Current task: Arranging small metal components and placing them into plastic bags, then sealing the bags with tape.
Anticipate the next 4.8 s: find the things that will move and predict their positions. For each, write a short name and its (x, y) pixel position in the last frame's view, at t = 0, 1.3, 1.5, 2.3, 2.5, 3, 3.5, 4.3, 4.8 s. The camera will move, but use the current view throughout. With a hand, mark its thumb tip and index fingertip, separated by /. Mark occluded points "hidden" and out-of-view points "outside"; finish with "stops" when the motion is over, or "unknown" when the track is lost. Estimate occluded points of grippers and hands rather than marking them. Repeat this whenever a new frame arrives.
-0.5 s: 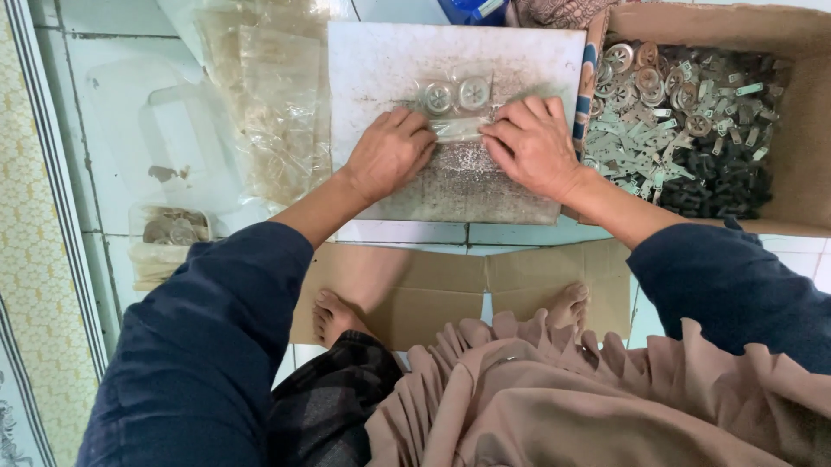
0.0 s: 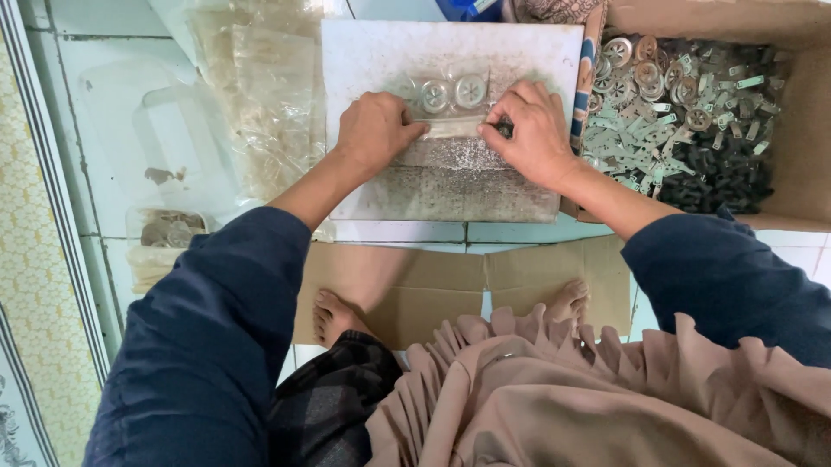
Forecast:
strip of clear adhesive tape: hidden hidden hidden hidden outside outside outside (459, 104) hidden
left hand: (424, 128)/(401, 133) (427, 114)/(427, 109) (421, 114)/(431, 113) (418, 111)/(426, 106) (417, 109)/(426, 105) (417, 110)/(426, 105) (418, 111)/(428, 107) (419, 112)/(426, 111) (417, 118)/(421, 115)
right hand: (482, 127)/(495, 121) (483, 106)/(493, 107) (488, 93)/(493, 85) outside outside (488, 14)/outside outside (461, 104)/(468, 94) (455, 116)/(472, 69)

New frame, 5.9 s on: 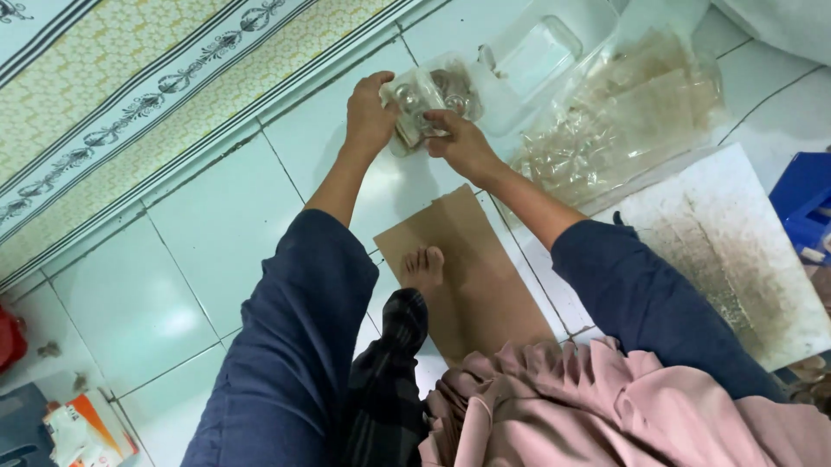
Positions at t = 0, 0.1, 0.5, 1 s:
small clear plastic bag of metal wheels: (413, 104) (416, 112) (438, 137) (438, 137)
left hand: (395, 105)/(392, 79) (396, 122)/(394, 97) (580, 121)/(590, 91) outside
right hand: (432, 141)/(429, 115) (435, 150)/(429, 122) (611, 138)/(630, 102) outside

